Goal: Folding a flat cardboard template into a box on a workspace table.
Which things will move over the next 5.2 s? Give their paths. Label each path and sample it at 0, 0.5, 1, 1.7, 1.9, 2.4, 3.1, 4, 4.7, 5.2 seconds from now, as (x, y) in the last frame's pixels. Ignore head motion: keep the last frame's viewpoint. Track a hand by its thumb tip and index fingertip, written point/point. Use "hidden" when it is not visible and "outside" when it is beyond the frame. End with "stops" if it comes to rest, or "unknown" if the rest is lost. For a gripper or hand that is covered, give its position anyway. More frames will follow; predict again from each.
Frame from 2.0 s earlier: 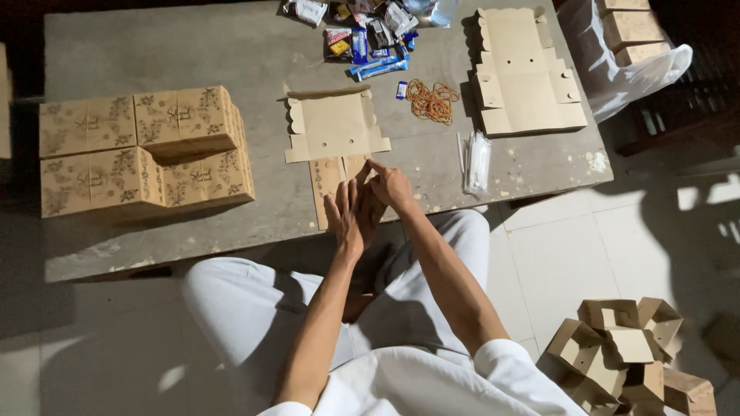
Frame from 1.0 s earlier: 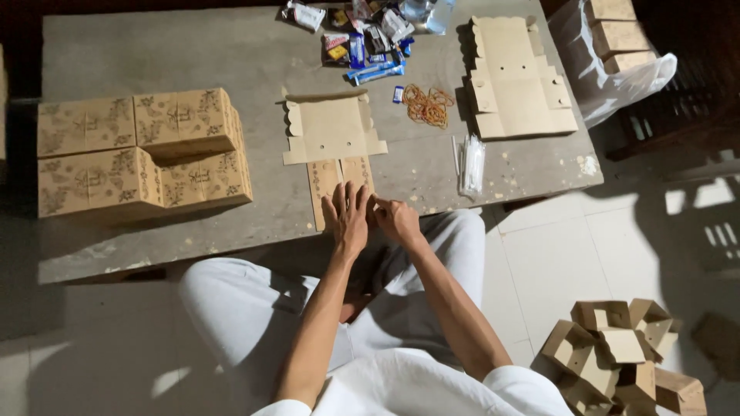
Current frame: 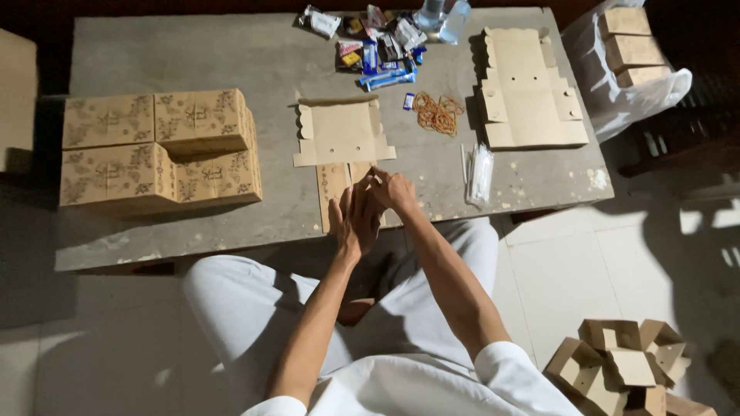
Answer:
brown cardboard box template: (347, 164) (347, 168) (353, 181) (361, 193) (364, 193) stops
left hand: (378, 214)/(374, 194) (384, 226)/(381, 200) (377, 252)/(373, 251) (352, 256)/(349, 223) (351, 249)/(350, 227) (354, 230)/(354, 220) (357, 229)/(353, 219) (346, 224)/(352, 218) (336, 213)/(342, 194) (339, 203)/(365, 154)
right hand: (370, 179)/(372, 169) (356, 189)/(367, 169) (344, 207)/(353, 181) (368, 209)/(370, 202) (363, 216)/(364, 202) (370, 212)/(366, 206) (363, 220)/(361, 207) (357, 226)/(361, 206) (366, 215)/(363, 188) (376, 204)/(363, 166)

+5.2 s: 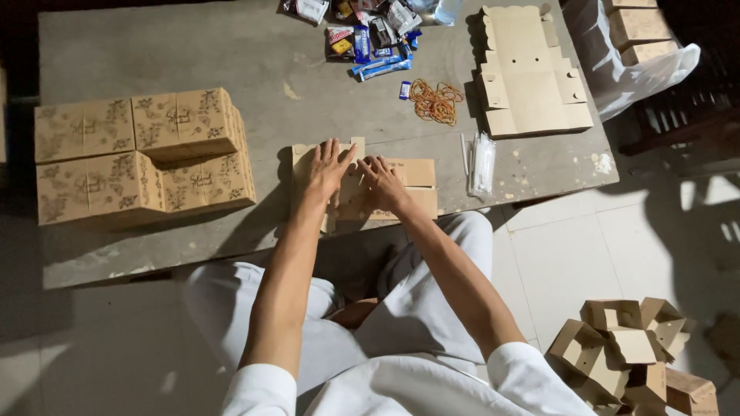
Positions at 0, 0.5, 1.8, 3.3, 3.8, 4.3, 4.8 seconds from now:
left hand: (332, 200)/(356, 147) (334, 213)/(349, 145) (329, 200)/(344, 169) (332, 197)/(342, 164) (333, 191)/(332, 164) (327, 250)/(325, 218) (324, 238)/(317, 223)
right hand: (370, 199)/(355, 161) (361, 217)/(369, 152) (366, 218)/(346, 173) (356, 213)/(358, 173) (354, 215)/(351, 170) (365, 215)/(340, 167) (370, 222)/(357, 180)

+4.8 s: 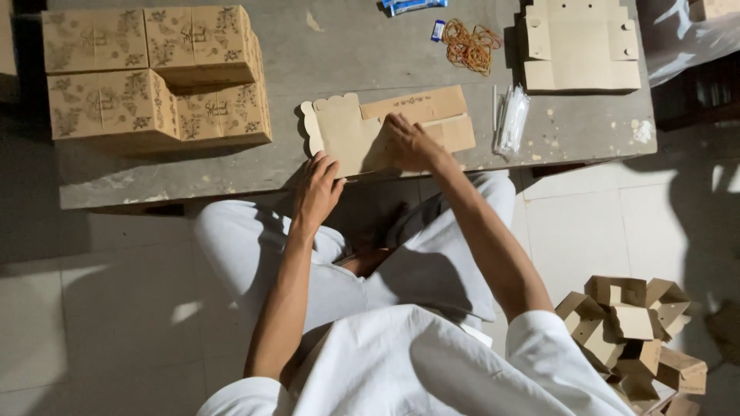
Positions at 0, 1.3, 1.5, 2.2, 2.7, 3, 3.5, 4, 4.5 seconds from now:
left hand: (344, 181)/(337, 165) (369, 189)/(363, 170) (360, 193)/(352, 174) (351, 191)/(340, 176) (372, 192)/(369, 173) (367, 198)/(367, 181) (326, 192)/(328, 173) (326, 171)/(323, 161) (331, 179)/(333, 173)
right hand: (391, 170)/(382, 124) (368, 167)/(375, 143) (369, 167)/(376, 142) (370, 167)/(376, 142) (372, 166)/(375, 143) (368, 179)/(364, 166) (361, 178)/(367, 164) stops

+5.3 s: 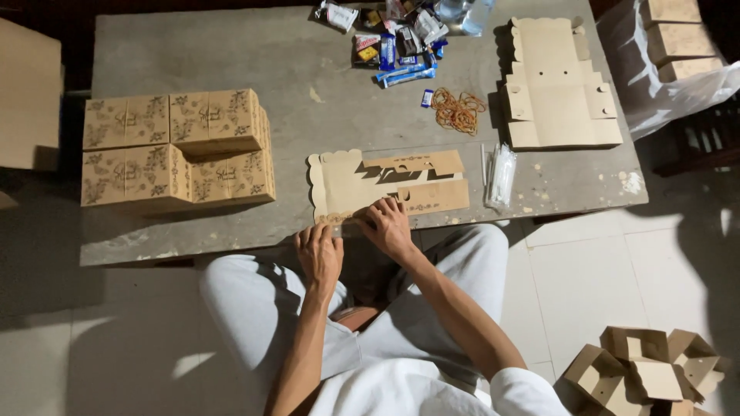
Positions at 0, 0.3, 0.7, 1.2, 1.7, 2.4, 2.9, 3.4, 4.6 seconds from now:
left hand: (333, 238)/(330, 230) (331, 237)/(329, 231) (322, 228)/(324, 228) (316, 215)/(321, 217) (338, 221)/(334, 214) (341, 230)/(340, 208) (343, 224)/(342, 220) (333, 207)/(324, 205) (324, 201)/(323, 172)
right hand: (357, 221)/(371, 218) (357, 220)/(370, 216) (362, 212)/(370, 215) (370, 209)/(369, 212) (331, 172)/(328, 157) (320, 170)/(318, 157) (320, 171)/(318, 151) (323, 168)/(317, 160) (336, 183)/(325, 170)

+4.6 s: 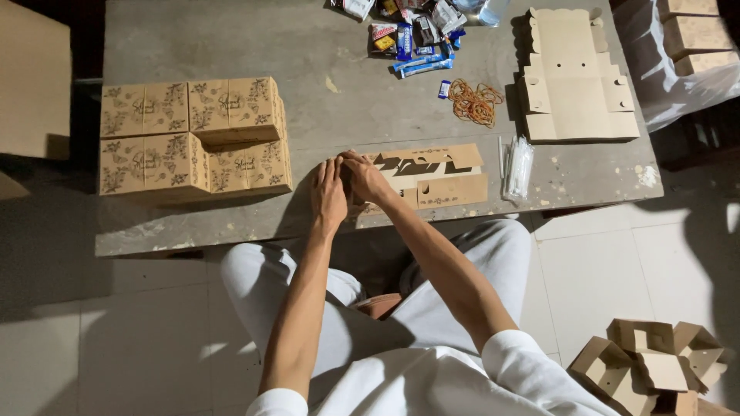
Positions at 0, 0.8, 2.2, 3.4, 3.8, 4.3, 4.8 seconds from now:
left hand: (339, 192)/(338, 163) (359, 175)/(357, 153) (329, 191)/(314, 175) (349, 214)/(345, 210) (352, 210)/(345, 208) (350, 212)/(344, 210) (360, 217)/(358, 211)
right hand: (351, 174)/(339, 161) (375, 163)/(363, 155) (367, 171)/(376, 153) (330, 163)/(341, 163) (339, 158)/(345, 161) (343, 156)/(346, 151) (341, 158)/(342, 157)

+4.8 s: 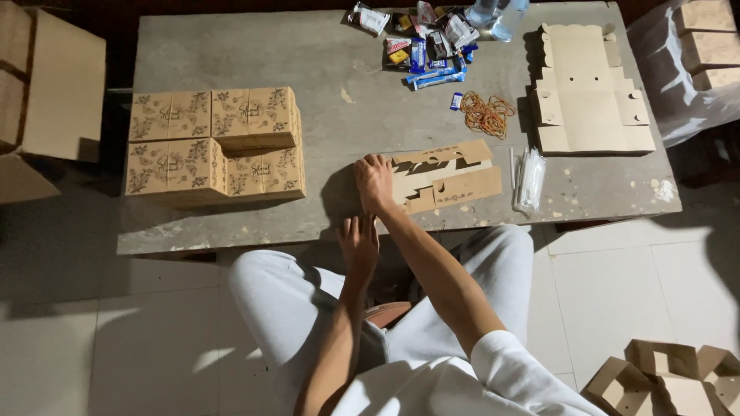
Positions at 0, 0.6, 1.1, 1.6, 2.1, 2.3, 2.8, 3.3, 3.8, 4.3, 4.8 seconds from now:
brown cardboard box template: (424, 179) (425, 181) (424, 179) (424, 179) (423, 179) (424, 179) (425, 179) (427, 177) (426, 180) (419, 182) (411, 186)
left hand: (372, 224)/(370, 219) (370, 222)/(367, 223) (363, 224)/(360, 218) (352, 203)/(352, 186) (354, 203)/(351, 168) (357, 206)/(355, 196) (362, 224)/(361, 218) (368, 234)/(364, 226) (372, 248)/(368, 240) (398, 244)/(395, 218) (434, 261)/(427, 221)
right hand: (355, 167)/(356, 166) (357, 183)/(353, 171) (360, 181)/(356, 174) (357, 176)/(357, 176) (357, 175)/(357, 177) (357, 174)/(356, 176) (355, 175)/(358, 173) (357, 178)/(360, 174) (389, 154)/(387, 141) (457, 175)/(459, 171) (438, 218)/(456, 218)

